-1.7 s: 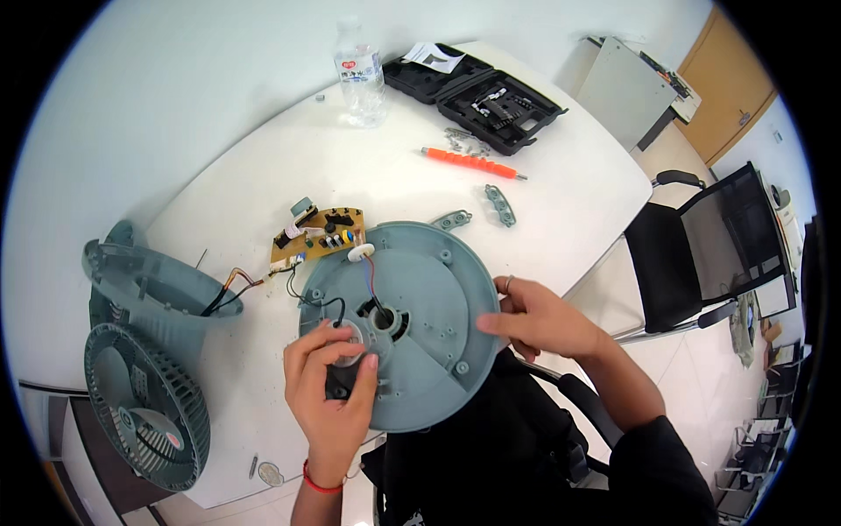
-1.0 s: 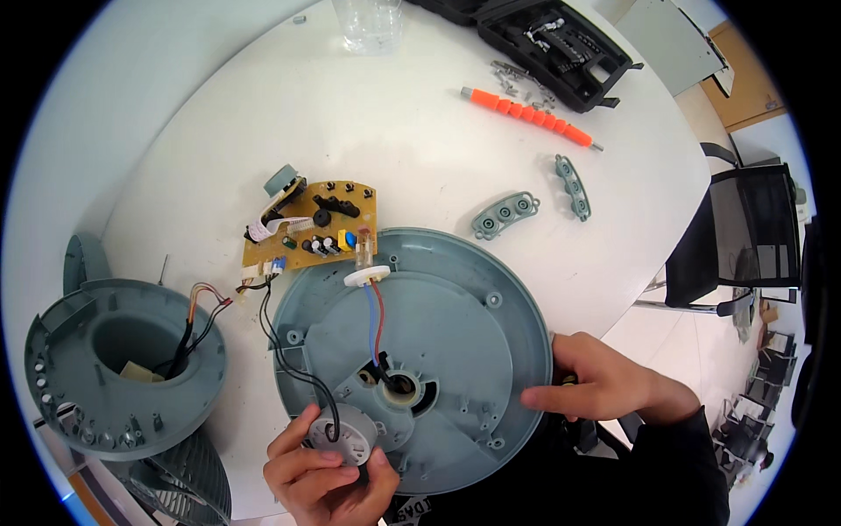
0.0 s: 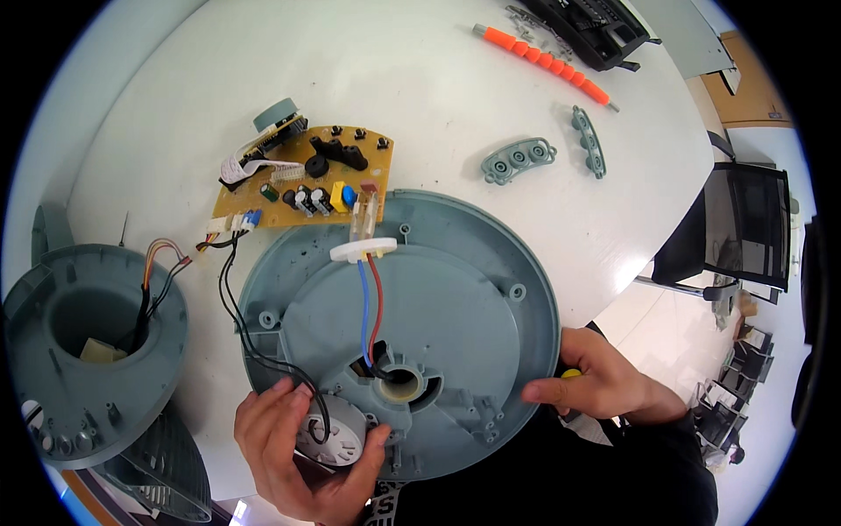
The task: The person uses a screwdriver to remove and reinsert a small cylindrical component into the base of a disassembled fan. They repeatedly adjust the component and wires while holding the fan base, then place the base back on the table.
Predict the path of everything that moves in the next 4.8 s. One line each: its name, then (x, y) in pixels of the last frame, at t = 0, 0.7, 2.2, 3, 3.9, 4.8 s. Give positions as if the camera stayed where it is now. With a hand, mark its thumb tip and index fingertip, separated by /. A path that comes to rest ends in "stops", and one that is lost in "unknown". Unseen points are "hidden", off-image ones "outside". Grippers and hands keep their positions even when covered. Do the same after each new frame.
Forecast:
small cylindrical motor: (331, 434) (328, 413) (369, 451) (376, 440) (379, 432) (378, 427)
black and yellow screwdriver: (570, 377) (570, 378) hidden (600, 342) stops
left hand: (380, 428)/(294, 396) (362, 416)/(292, 374) (412, 455)/(329, 436) (419, 450)/(343, 415) (411, 445)/(355, 408) (404, 449)/(356, 419)
right hand: (527, 395)/(515, 373) (523, 382)/(518, 358) (558, 346)/(538, 336) (565, 335)/(543, 309) (567, 334)/(545, 307) (563, 332)/(540, 299)

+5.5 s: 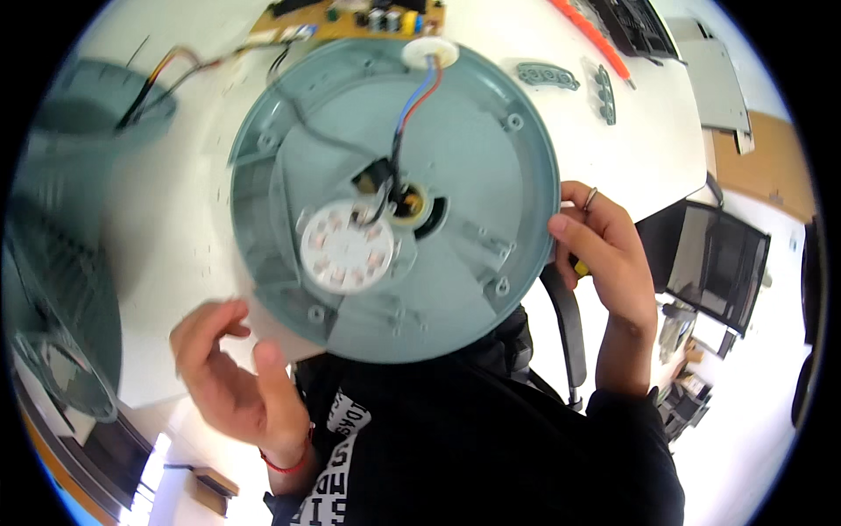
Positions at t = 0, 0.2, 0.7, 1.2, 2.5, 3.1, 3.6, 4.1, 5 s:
round grey-green fan base: (397, 200) (407, 177) (407, 176) (385, 202) (395, 195) (432, 153) (396, 185) (375, 200) (370, 232)
small cylindrical motor: (347, 246) (347, 246) (347, 246) (330, 240) (348, 239) (348, 239) (348, 239) (348, 239) (328, 252)
black and yellow screwdriver: (580, 267) (583, 260) (582, 266) hidden hidden (576, 269) (554, 287) (533, 290) (555, 303)
left hand: (271, 338)/(226, 299) (301, 337)/(259, 304) (322, 303)/(266, 265) (370, 274)/(285, 213) (311, 318)/(242, 274) (429, 328)/(385, 292) (348, 319)/(326, 290) (279, 347)/(217, 313) (347, 320)/(284, 228)
right hand: (554, 220)/(537, 204) (561, 210)/(544, 194) (552, 216)/(542, 211) (528, 245)/(542, 264) (551, 237)/(529, 214) (562, 224)/(550, 220) (532, 247)/(518, 245) (510, 260)/(497, 252) (513, 298)/(513, 290)

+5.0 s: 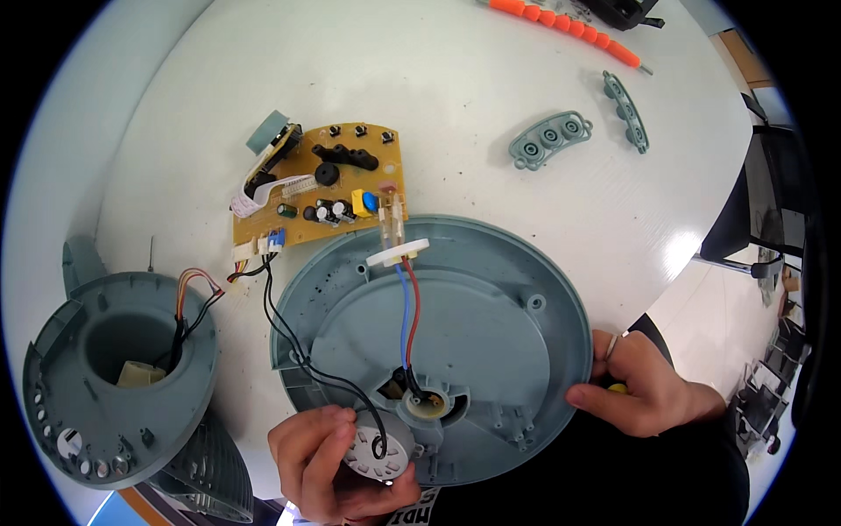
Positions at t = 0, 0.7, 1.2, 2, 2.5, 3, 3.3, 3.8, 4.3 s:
round grey-green fan base: (431, 352) (438, 357) (444, 355) (438, 358) (438, 358) (438, 358) (443, 359) stops
small cylindrical motor: (377, 447) (387, 450) (391, 444) (386, 451) (380, 448) (384, 450) (388, 451) (395, 458) (397, 462)
black and yellow screwdriver: (616, 389) (612, 416) (691, 395) (675, 290) (611, 293) hidden (622, 354) stops
left hand: (416, 460)/(342, 421) (423, 472)/(346, 439) (414, 466)/(349, 431) (407, 458)/(348, 477) (403, 452)/(332, 484) (414, 447)/(339, 478) (410, 447)/(337, 484) (410, 453)/(349, 476) (410, 458)/(363, 481)
right hand: (572, 397)/(574, 381) (571, 426)/(563, 388) (659, 406)/(650, 367) unknown

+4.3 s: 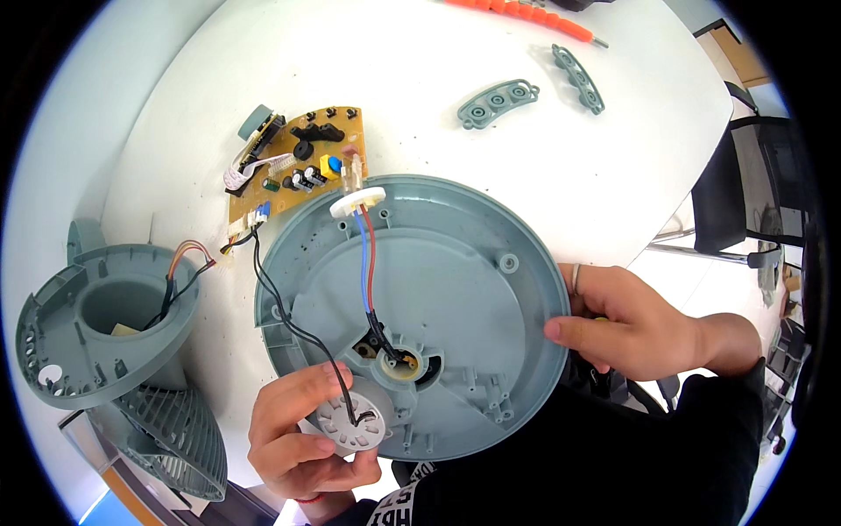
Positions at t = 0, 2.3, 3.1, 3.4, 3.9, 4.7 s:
small cylindrical motor: (353, 416) (354, 412) (344, 395) (338, 396) (324, 394) (336, 391)
black and yellow screwdriver: (601, 320) hidden (477, 132) (445, 153) (323, 143) (237, 307)
left hand: (378, 427)/(322, 436) (386, 430)/(368, 433) (375, 426)/(350, 425) (363, 427)/(341, 426) (346, 425)/(325, 421) (362, 403)/(342, 397)

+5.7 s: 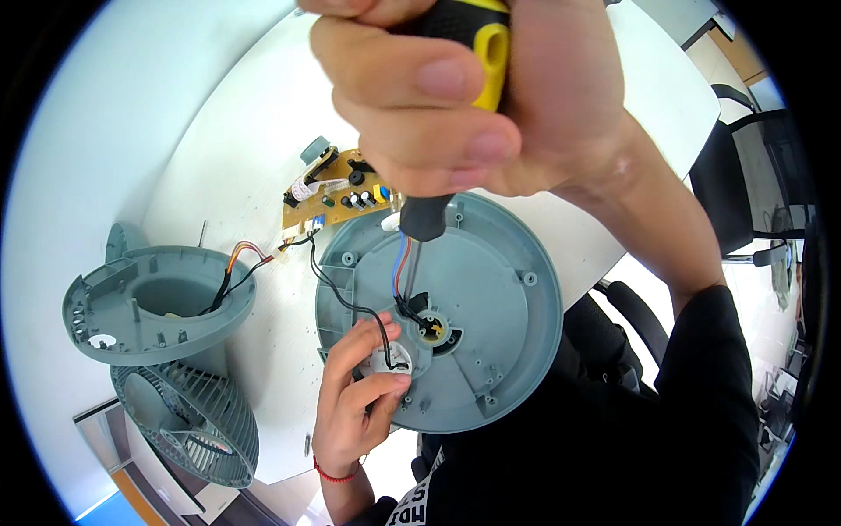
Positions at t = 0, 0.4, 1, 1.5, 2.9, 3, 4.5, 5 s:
small cylindrical motor: (388, 362) (388, 364) (390, 380) (390, 380) (390, 380) (390, 380) (404, 375) (397, 374)
black and yellow screwdriver: (426, 210) (371, 224) (346, 262) (328, 262) (458, 429) (465, 430) (634, 308) (589, 315)
left hand: (409, 382)/(407, 376) (402, 375)/(395, 364) (450, 406)/(358, 347) (449, 403)/(409, 391) (455, 406)/(462, 397) (455, 405)/(462, 397) (433, 363)/(379, 350) (429, 375)/(373, 353)
right hand: outside (272, 60)/(258, 139) (243, 157)/(258, 209) (209, 176)/(221, 229) (563, 510)/(564, 523) (562, 513)/(564, 524) (595, 304)/(614, 269) (558, 312)/(557, 284)

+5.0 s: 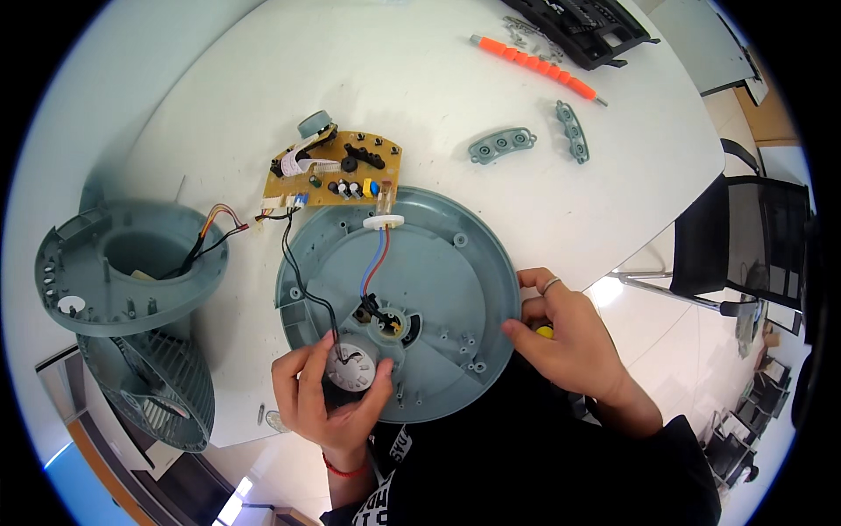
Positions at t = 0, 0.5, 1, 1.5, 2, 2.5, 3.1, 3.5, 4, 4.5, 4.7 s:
small cylindrical motor: (351, 364) (364, 373) (362, 364) (364, 361) (359, 357) (358, 357) (328, 362) (330, 366) (335, 372) (348, 374) (356, 374)
black and yellow screwdriver: (543, 333) (560, 326) (563, 332) (565, 339) (564, 356) (548, 350) (588, 316) hidden hidden hidden (571, 343)
left hand: (381, 363)/(330, 337) (408, 378)/(349, 346) (412, 381)/(354, 340) (412, 386)/(353, 339) (400, 380)/(341, 341) (403, 379)/(342, 337) (381, 392)/(323, 344) (386, 394)/(332, 353) (389, 399)/(338, 364) (397, 411)/(348, 369) (403, 409)/(357, 370)
right hand: (513, 325)/(518, 297) (532, 311)/(516, 277) (534, 320)/(522, 280) (529, 321)/(518, 280) (546, 346)/(510, 310) (515, 344)/(508, 299) (483, 353)/(497, 308) (493, 334)/(500, 292) (501, 314)/(501, 290) (536, 315)/(521, 282) (529, 339)/(517, 301)

